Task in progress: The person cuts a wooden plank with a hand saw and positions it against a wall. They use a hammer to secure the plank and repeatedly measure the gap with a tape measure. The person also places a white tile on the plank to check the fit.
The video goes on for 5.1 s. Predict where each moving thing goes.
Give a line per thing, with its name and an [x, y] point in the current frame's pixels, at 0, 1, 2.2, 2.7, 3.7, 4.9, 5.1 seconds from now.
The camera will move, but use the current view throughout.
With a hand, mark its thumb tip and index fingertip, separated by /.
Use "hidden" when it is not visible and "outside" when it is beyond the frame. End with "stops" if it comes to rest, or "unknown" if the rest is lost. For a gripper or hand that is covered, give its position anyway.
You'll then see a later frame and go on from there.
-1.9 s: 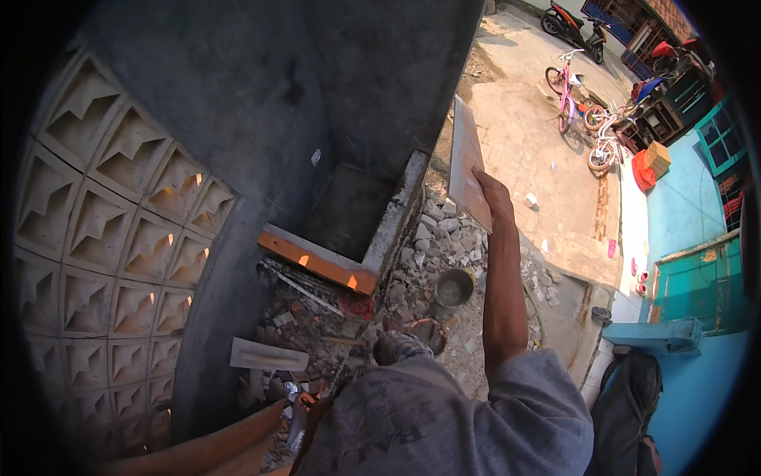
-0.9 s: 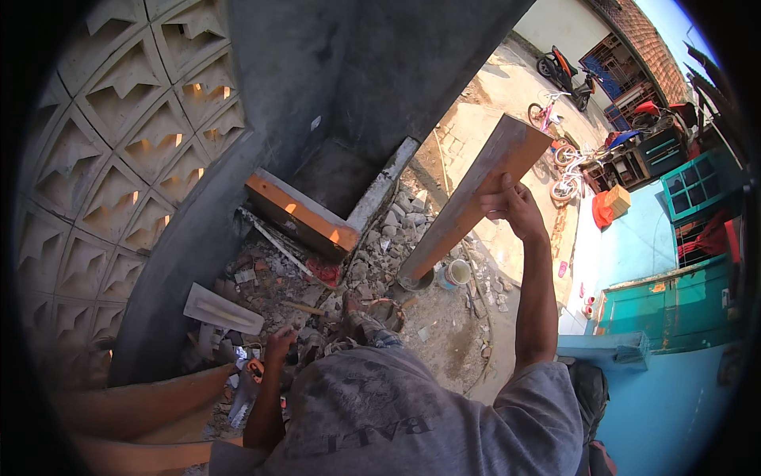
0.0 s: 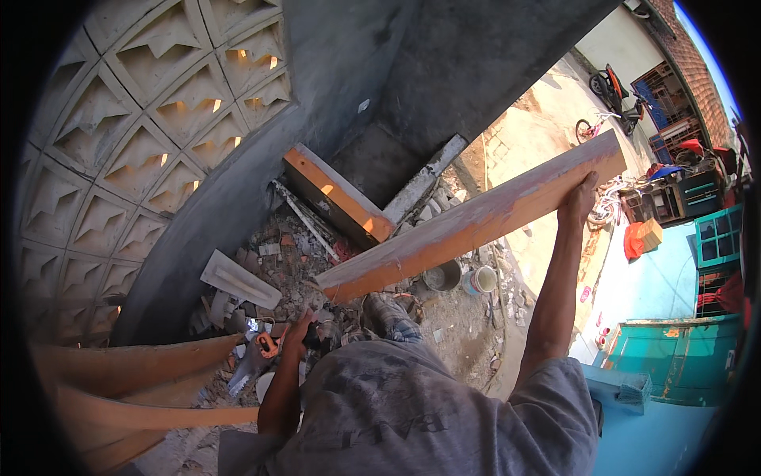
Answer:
long orange wooden plank: [476, 223] [405, 203] [410, 213] [406, 209] [408, 205] [409, 195] [409, 195]
left hand: [307, 308]/[312, 311] [320, 288]/[321, 293] [340, 287]/[339, 293] [342, 283]/[337, 294] [353, 310]/[337, 321] [376, 350]/[375, 352] [376, 348]/[374, 346]
right hand: [594, 172]/[581, 170] [450, 164]/[452, 165] [456, 166]/[457, 168] [438, 167]/[453, 162] [391, 230]/[390, 208] [382, 363]/[384, 341] [399, 362]/[399, 340]

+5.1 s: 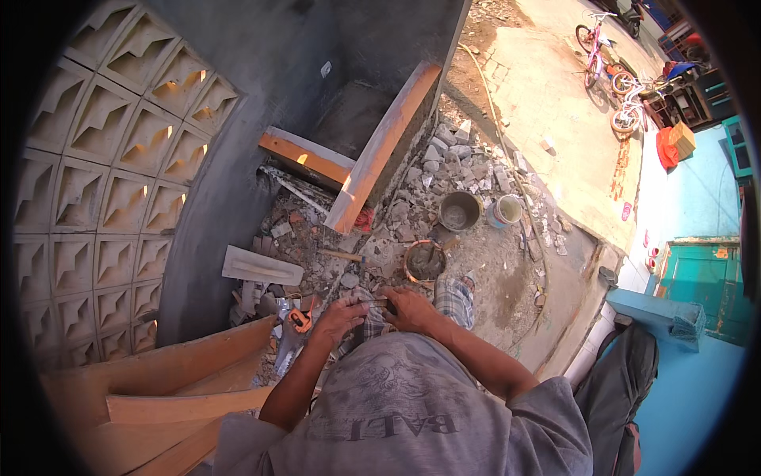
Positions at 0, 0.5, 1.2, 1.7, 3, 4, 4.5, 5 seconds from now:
black and yellow tape measure: [384, 307] [584, 277] [579, 282] [573, 221] [561, 198] [547, 129] [525, 118] [521, 112]
left hand: [363, 305]/[364, 303] [322, 258]/[321, 259] [470, 313]/[462, 317] [486, 250]/[471, 256] [429, 147]/[430, 153] [397, 159]/[378, 139] stops
right hand: [389, 316]/[386, 292] [567, 285]/[566, 283] [571, 276]/[569, 280] [566, 216]/[566, 220] [551, 194]/[551, 198] [539, 125]/[540, 129] [517, 115]/[519, 119] [512, 109]/[514, 112]

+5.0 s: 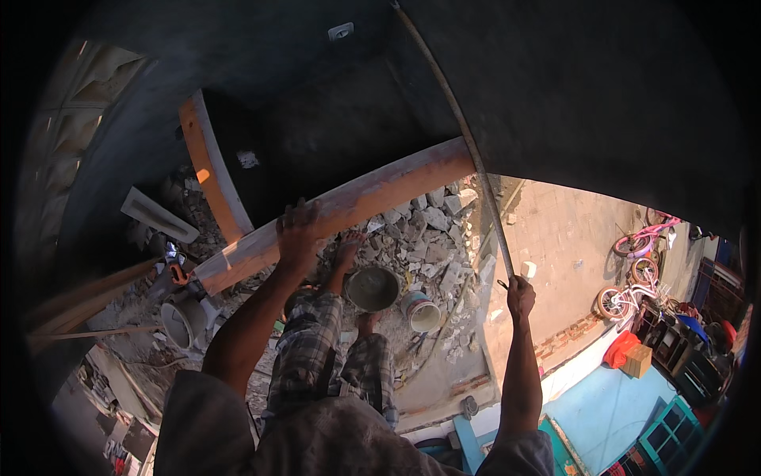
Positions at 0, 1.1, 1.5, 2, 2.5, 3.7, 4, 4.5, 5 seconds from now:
left hand: [320, 241]/[317, 203] [397, 214]/[392, 163] stops

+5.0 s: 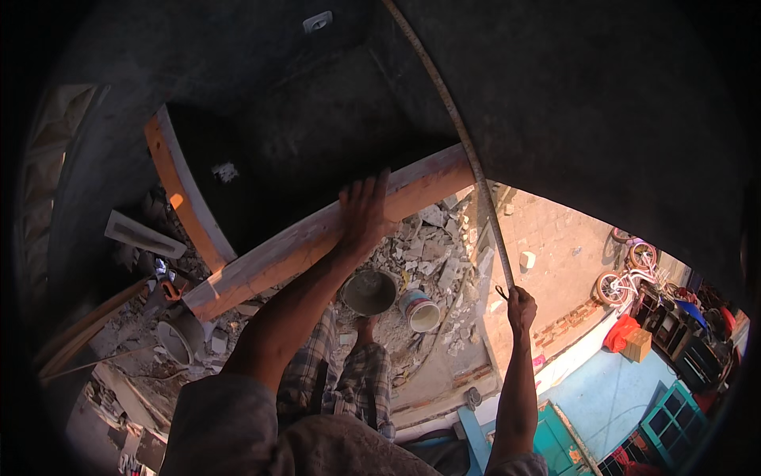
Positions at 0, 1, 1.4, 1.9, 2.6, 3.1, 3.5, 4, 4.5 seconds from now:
black and yellow tape measure: [517, 300] [444, 385] [414, 423] [400, 438] [445, 413] [476, 392] [445, 392] [281, 340] [228, 239]
left hand: [393, 228]/[386, 170] [389, 221]/[383, 164] [385, 210]/[378, 156] [383, 209]/[371, 152] [343, 371]/[333, 346] [339, 456]/[332, 441] [305, 448]/[294, 434] [245, 382]/[245, 378] [210, 282]/[211, 280]
right hand: [514, 289]/[513, 288] [432, 381]/[448, 370] [402, 417]/[425, 410] [392, 430]/[401, 427] [418, 409]/[414, 405] [470, 403]/[465, 392] [439, 403]/[436, 384] [270, 350]/[276, 328] [227, 245]/[220, 235]

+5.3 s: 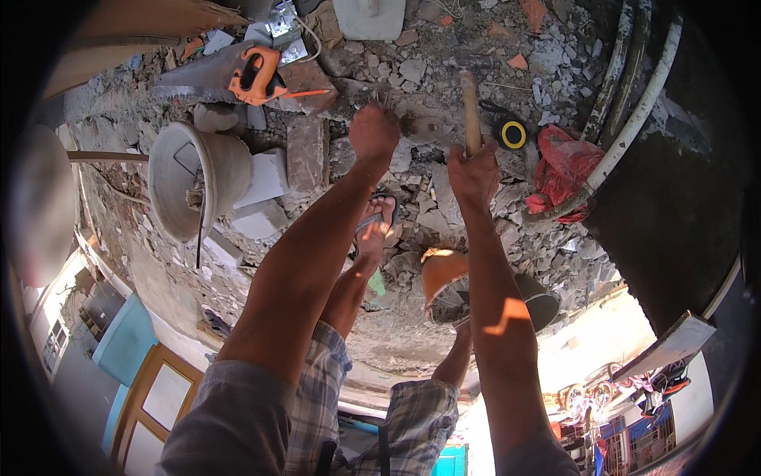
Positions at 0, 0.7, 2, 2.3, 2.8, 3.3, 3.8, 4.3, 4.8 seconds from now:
wooden-handled hammer: [472, 129] [496, 384] [674, 385] [691, 369] [690, 359] [691, 356] [684, 349] [686, 343] [573, 388]
left hand: [391, 112]/[384, 118] [556, 394]/[551, 382] [707, 329]/[708, 324] [706, 332]/[707, 326] [706, 330]/[707, 329] [705, 334]/[707, 333] [708, 332]/[721, 331] [709, 332]/[720, 332] [710, 325]/[722, 321]
right hand: [462, 148]/[481, 148] [474, 412]/[469, 406] [657, 408]/[657, 402] [677, 389]/[677, 388] [676, 383]/[676, 383] [675, 378]/[674, 379] [675, 370]/[672, 373] [676, 368]/[672, 369] [570, 414]/[561, 413]

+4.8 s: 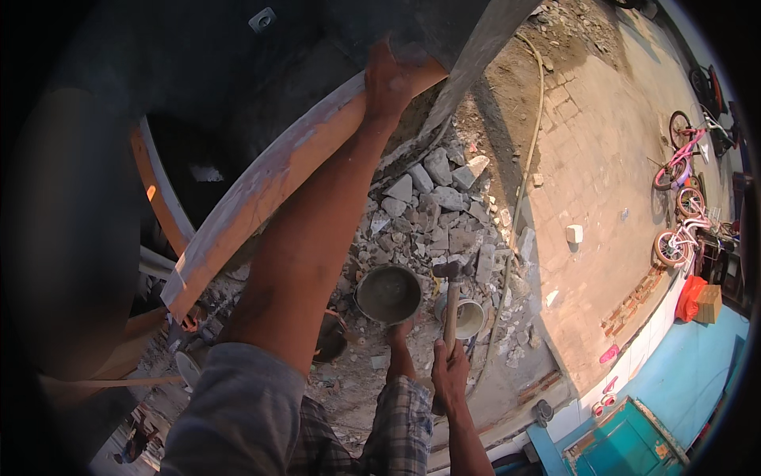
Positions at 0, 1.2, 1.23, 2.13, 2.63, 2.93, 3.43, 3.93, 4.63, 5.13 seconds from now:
wooden-handled hammer: [451, 312] [332, 273] stops
left hand: [407, 62]/[397, 34] [293, 427]/[264, 413] [291, 426]/[262, 412] [276, 404]/[277, 398] [332, 368]/[329, 372] [291, 421]/[289, 416] [302, 437]/[302, 430] [331, 338]/[326, 325] [352, 430]/[337, 428] [339, 427]/[322, 424]
right hand: [439, 344]/[444, 350] [315, 358]/[325, 342] [315, 365]/[324, 351] [442, 410]/[444, 405] [431, 456]/[424, 453] [467, 429]/[466, 424] [476, 423]/[474, 419] [524, 373]/[523, 370] [441, 295]/[439, 263] [243, 283]/[237, 252]

